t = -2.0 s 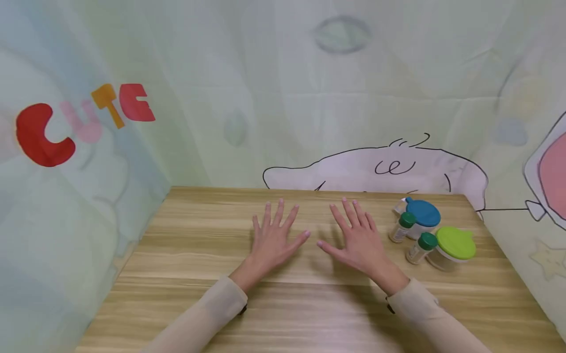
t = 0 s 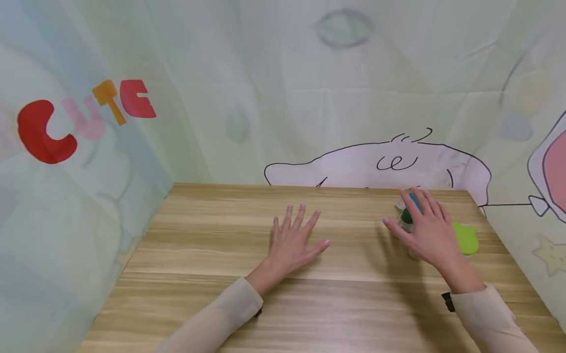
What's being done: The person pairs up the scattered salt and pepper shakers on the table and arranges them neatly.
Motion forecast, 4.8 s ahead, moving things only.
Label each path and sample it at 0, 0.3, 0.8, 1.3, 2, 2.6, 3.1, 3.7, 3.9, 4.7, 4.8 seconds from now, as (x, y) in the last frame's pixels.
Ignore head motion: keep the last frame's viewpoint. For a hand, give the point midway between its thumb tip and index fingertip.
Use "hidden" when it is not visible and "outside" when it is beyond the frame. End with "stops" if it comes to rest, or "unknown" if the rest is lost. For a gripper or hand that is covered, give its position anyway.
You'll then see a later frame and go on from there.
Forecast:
clear seasoning jar with lime green lid: (463, 242) (463, 242) (463, 242) (463, 242) (463, 242) (448, 242) stops
right hand: (381, 204) (388, 205) (402, 207) (410, 219) (423, 228) (433, 238) (439, 240) stops

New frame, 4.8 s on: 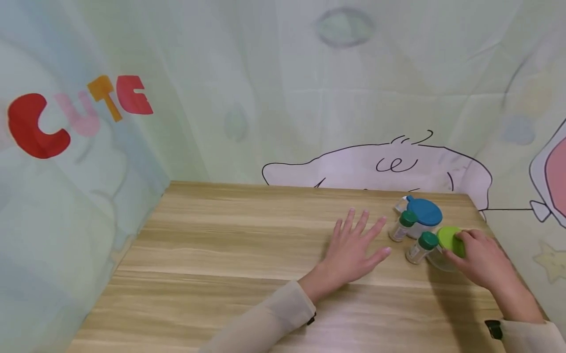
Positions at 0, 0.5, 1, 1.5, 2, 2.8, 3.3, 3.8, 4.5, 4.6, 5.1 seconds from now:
small clear shaker with dark green cap: (422, 247) (422, 247) (422, 247) (422, 247) (422, 247) (422, 247) (424, 242) (426, 241) (418, 241) (413, 239) (388, 228)
left hand: (376, 232) (388, 236) (400, 242) (413, 251) (419, 247) (422, 247) (422, 244) (422, 243) (412, 238) (408, 236) (381, 224)

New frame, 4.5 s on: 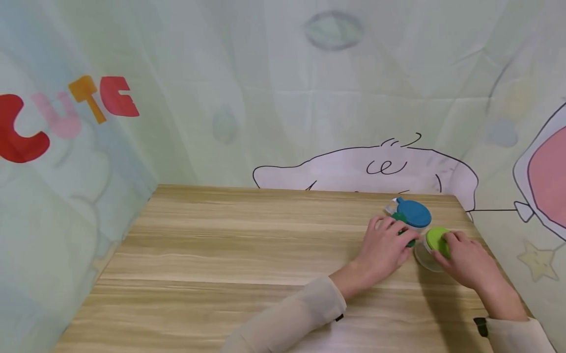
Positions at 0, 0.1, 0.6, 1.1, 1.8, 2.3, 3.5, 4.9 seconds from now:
small clear shaker with dark green cap: (408, 243) (403, 241) (379, 231) (353, 224) (319, 222) (305, 223) (261, 215) (248, 213)
left hand: (402, 240) (398, 238) (372, 227) (347, 219) (315, 213) (302, 214) (256, 205) (242, 205)

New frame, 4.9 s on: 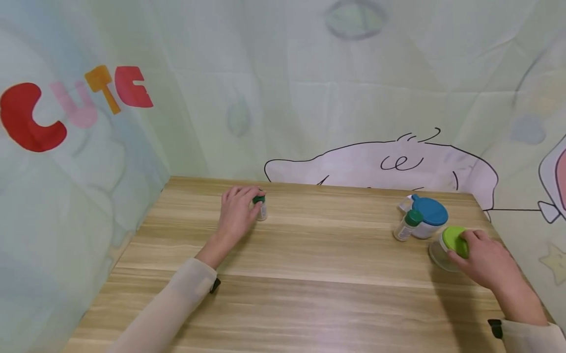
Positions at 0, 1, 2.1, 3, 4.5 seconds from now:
clear seasoning jar with lime green lid: (451, 248) (451, 248) (452, 248) (452, 249) (437, 234)
right hand: (444, 242) (440, 234) (439, 233) (439, 235) (421, 222)

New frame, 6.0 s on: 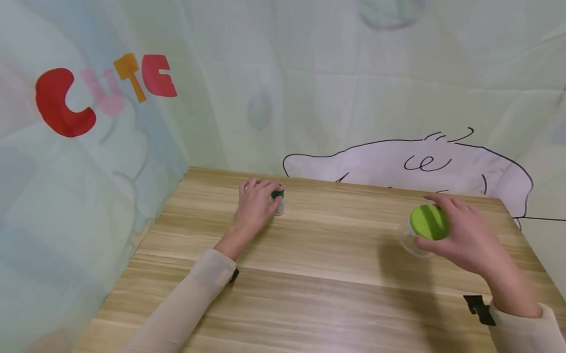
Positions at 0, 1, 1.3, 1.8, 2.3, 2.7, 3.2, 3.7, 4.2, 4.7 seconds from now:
clear seasoning jar with lime green lid: (424, 229) (392, 232) (383, 231) (369, 227) (358, 225) (347, 222) (331, 217) (318, 212) (310, 206) (303, 202)
right hand: (405, 217) (374, 219) (365, 217) (353, 215) (343, 212) (332, 210) (316, 206) (303, 201) (294, 194) (287, 190)

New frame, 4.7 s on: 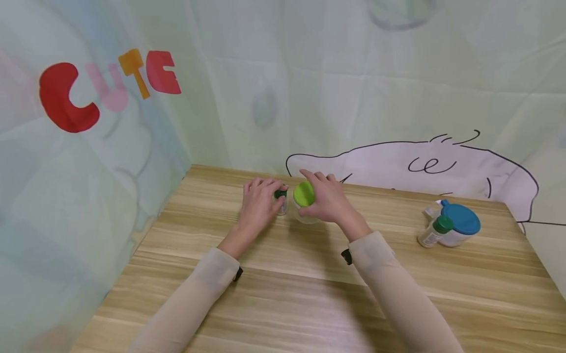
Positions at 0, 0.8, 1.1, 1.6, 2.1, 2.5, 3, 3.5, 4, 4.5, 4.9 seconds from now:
right hand: (290, 189) (288, 189) (286, 191) (289, 196) (288, 197) (287, 196) (287, 198) (287, 199) (289, 199) (291, 203) (293, 204)

